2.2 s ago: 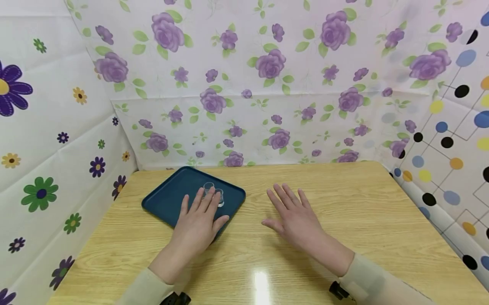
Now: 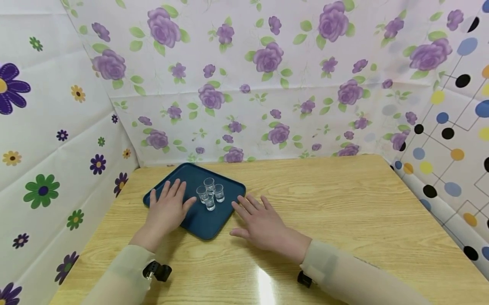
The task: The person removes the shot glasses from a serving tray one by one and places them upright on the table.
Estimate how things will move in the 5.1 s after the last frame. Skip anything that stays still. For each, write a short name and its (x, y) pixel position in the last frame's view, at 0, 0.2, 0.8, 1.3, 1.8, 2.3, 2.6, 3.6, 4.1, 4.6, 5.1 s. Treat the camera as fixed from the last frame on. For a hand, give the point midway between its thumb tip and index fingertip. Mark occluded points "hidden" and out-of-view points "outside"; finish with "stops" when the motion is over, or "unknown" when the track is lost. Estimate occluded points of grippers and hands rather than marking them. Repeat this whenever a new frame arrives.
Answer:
dark blue serving tray: (195, 198) (195, 198) (195, 198) (195, 198) (195, 199) (195, 198) (197, 199) (208, 201) (218, 201) (226, 201) (232, 202)
clear shot glass: (209, 202) (209, 202) (209, 202) (209, 202) (209, 202) (209, 202) (212, 203) (227, 203) (236, 202) (247, 201) (255, 200)
clear shot glass: (219, 193) (219, 193) (219, 193) (219, 193) (219, 193) (219, 193) (220, 194) (234, 193) (243, 191) (253, 190) (259, 188)
clear shot glass: (202, 194) (202, 194) (202, 194) (202, 194) (202, 194) (202, 194) (204, 195) (218, 196) (227, 195) (237, 195) (244, 196)
clear shot glass: (209, 186) (209, 186) (209, 186) (209, 186) (209, 186) (209, 186) (211, 186) (223, 186) (231, 185) (240, 185) (246, 185)

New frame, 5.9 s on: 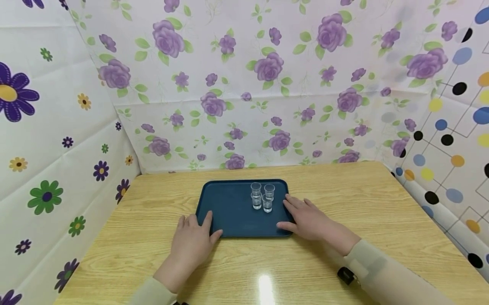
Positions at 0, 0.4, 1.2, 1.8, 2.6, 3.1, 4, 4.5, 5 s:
clear shot glass: (267, 203) (272, 202) (275, 202) (275, 202) (275, 202) (275, 202) (275, 203) (275, 205) (281, 202)
left hand: (214, 221) (219, 224) (221, 223) (212, 209) (205, 206) stops

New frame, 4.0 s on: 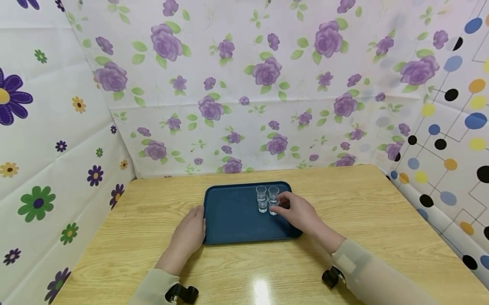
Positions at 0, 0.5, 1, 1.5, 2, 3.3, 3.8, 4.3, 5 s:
clear shot glass: (274, 207) (274, 208) (280, 206) (296, 198) (310, 193) (318, 190) stops
right hand: (271, 202) (271, 203) (276, 202) (293, 194) (306, 189) (315, 185) (314, 184) (313, 174) (292, 176)

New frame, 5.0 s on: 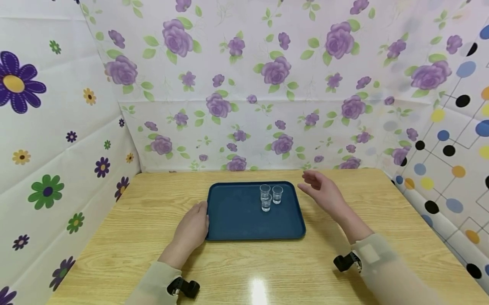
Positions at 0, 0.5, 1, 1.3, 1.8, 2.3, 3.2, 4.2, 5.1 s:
clear shot glass: (277, 195) (277, 195) (277, 195) (277, 195) (277, 195) (277, 195) (280, 197) (302, 196) (332, 198)
right hand: (297, 177) (282, 182) (279, 186) (277, 187) (274, 190) (273, 192) (276, 192) (298, 191) (326, 193)

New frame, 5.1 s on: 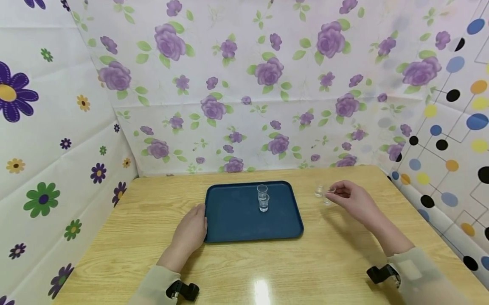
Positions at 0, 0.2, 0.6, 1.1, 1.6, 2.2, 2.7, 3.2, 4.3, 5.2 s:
right hand: (322, 191) (327, 189) (329, 187) (327, 186) (326, 185) (323, 176) (303, 176) (283, 181) (265, 195) (260, 199)

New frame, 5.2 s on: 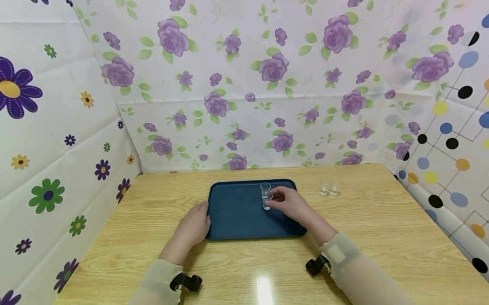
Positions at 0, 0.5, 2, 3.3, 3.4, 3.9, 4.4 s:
clear shot glass: (267, 202) (267, 202) (294, 200) (328, 205) (329, 205) stops
right hand: (263, 197) (263, 198) (289, 196) (322, 199) stops

